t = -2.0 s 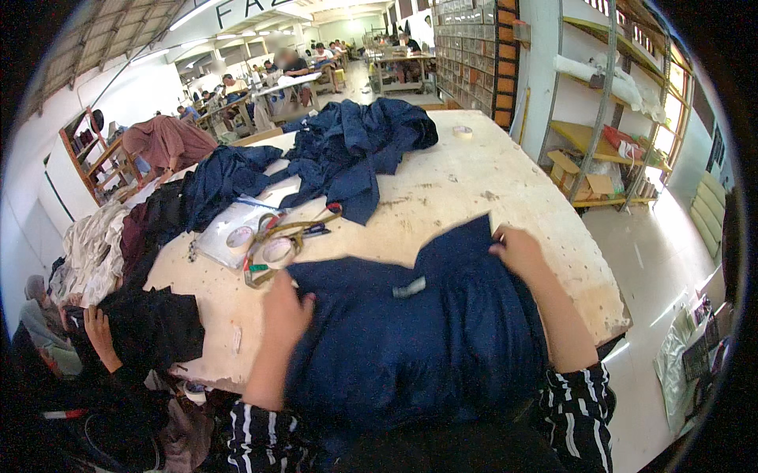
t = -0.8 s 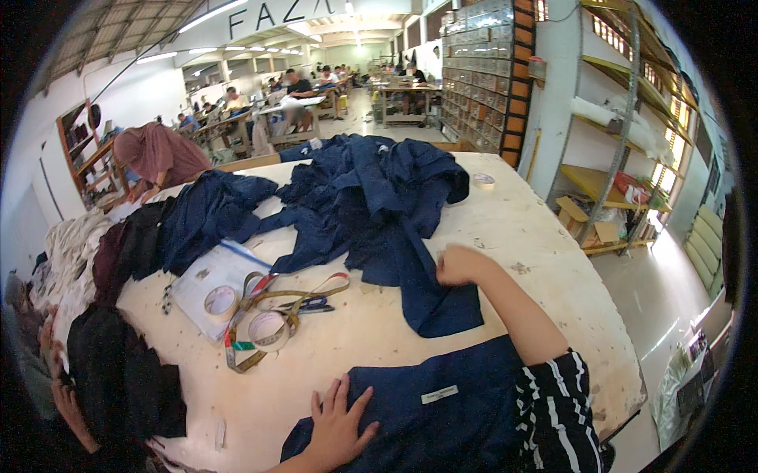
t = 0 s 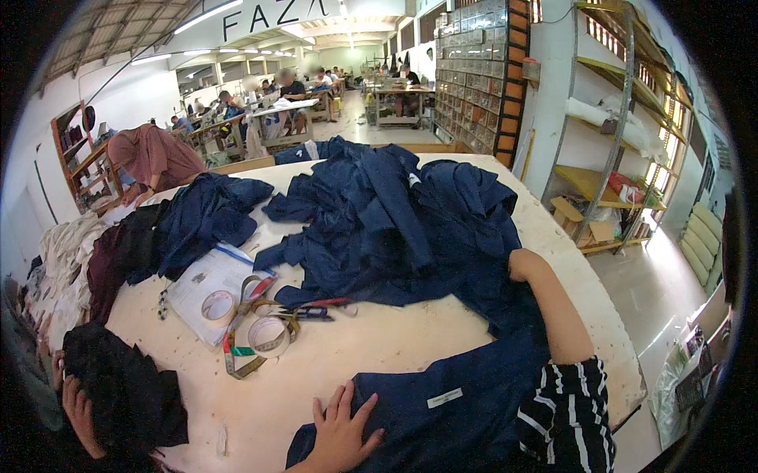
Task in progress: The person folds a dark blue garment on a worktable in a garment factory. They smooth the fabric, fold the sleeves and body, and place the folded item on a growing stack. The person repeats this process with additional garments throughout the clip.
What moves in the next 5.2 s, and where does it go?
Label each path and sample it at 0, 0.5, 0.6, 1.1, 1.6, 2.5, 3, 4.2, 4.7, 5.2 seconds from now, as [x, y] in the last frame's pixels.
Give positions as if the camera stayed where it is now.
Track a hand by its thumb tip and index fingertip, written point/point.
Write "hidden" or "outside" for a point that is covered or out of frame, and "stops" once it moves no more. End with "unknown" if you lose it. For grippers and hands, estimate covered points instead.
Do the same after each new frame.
navy shirt with white flower: [432, 416] [432, 416] [432, 416] [432, 416] [432, 416] [432, 416] [441, 445] [476, 384] [452, 398] [427, 404]
pile of navy garments: [391, 225] [380, 230] [386, 228] [407, 228] [406, 222] [408, 227] [444, 236] stops
right hand: [515, 274]/[515, 268] [406, 237]/[406, 237] [432, 224]/[426, 221] [428, 284]/[437, 263] [468, 266]/[467, 240] [465, 271]/[458, 249] [551, 429]/[539, 411] outside [586, 347]/[586, 338] [508, 446]/[502, 419]

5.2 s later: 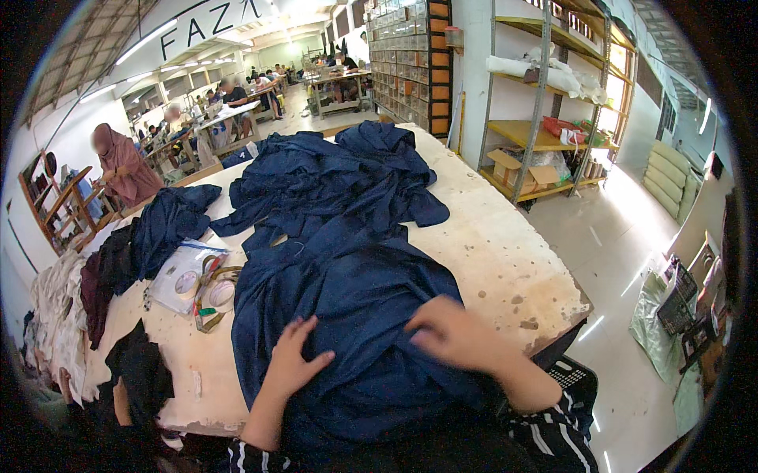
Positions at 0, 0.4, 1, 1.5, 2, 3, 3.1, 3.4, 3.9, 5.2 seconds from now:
navy shirt with white flower: [355, 325] [367, 334] [333, 341] [347, 338] [369, 337] [373, 336] [380, 336] [390, 318] [380, 326] [402, 322]
left hand: [323, 350]/[313, 318] [315, 340]/[317, 339] [273, 331]/[276, 330] [246, 337]/[245, 328] [345, 386]/[343, 360] [302, 401]/[308, 388] [300, 398]/[307, 384] [294, 375]/[299, 354] [288, 382]/[267, 360] [375, 430]/[385, 398]
right hand: [416, 349]/[405, 323] [459, 294]/[466, 278] [381, 337]/[371, 317] [440, 233]/[445, 227] [492, 301]/[467, 288] [488, 248]/[496, 232] [494, 273]/[492, 250] [530, 183]/[525, 178] [421, 304]/[416, 267] [330, 280]/[323, 251]

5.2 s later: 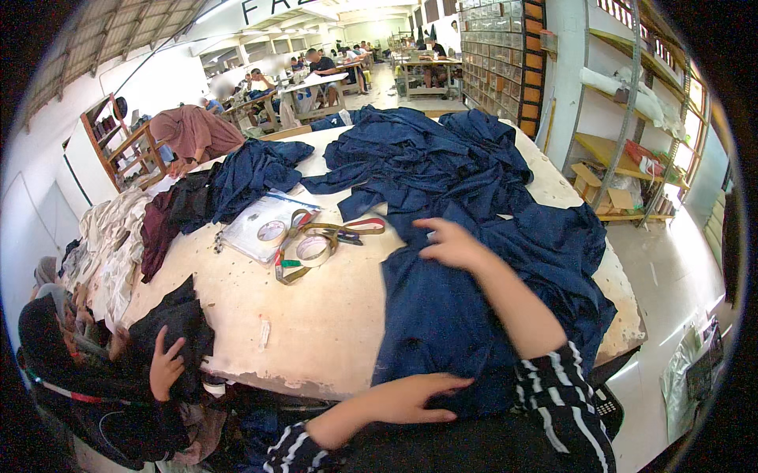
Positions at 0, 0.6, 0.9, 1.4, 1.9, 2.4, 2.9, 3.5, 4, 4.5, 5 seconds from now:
navy shirt with white flower: [480, 310] [502, 305] [530, 309] [482, 262] [456, 296] [450, 306] [459, 305] [462, 302] [468, 309] [467, 305] [473, 304]
left hand: [448, 411]/[464, 380] [426, 335]/[427, 321] [441, 358]/[439, 354] [287, 226]/[278, 218] [356, 310]/[352, 325] [375, 299]/[355, 288] [399, 343]/[388, 324] [378, 373]/[361, 372] [342, 367]/[330, 351] [405, 324]/[392, 286] [426, 225]/[411, 227]
right hand: [427, 254]/[423, 224] [451, 256]/[468, 229] [568, 174]/[575, 178] [526, 146]/[556, 130] [492, 329]/[506, 342] [518, 304]/[518, 295] [499, 330]/[508, 289] [469, 343]/[472, 298] [573, 296]/[564, 286] [549, 284]/[554, 264] [514, 236]/[517, 226]

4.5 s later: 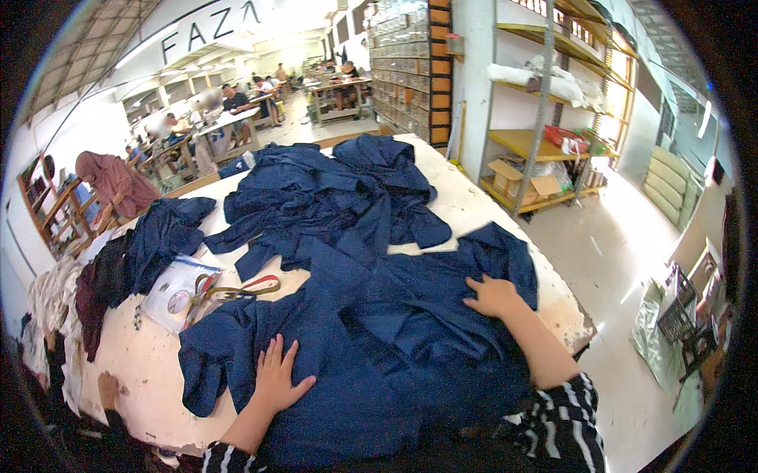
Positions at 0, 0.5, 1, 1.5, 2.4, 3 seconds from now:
navy shirt with white flower: [373, 349] [384, 343] [376, 333] [375, 346] [382, 338] [399, 354]
left hand: [314, 379]/[293, 344] [317, 274]/[304, 278] [342, 287]/[334, 263] [347, 340]/[334, 307] [402, 384]/[419, 362] [318, 312]/[318, 290]
right hand: [462, 305]/[465, 283] [415, 264]/[417, 252] [410, 279]/[411, 248] [470, 289]/[474, 284] [512, 335]/[534, 298] [412, 414]/[402, 397]

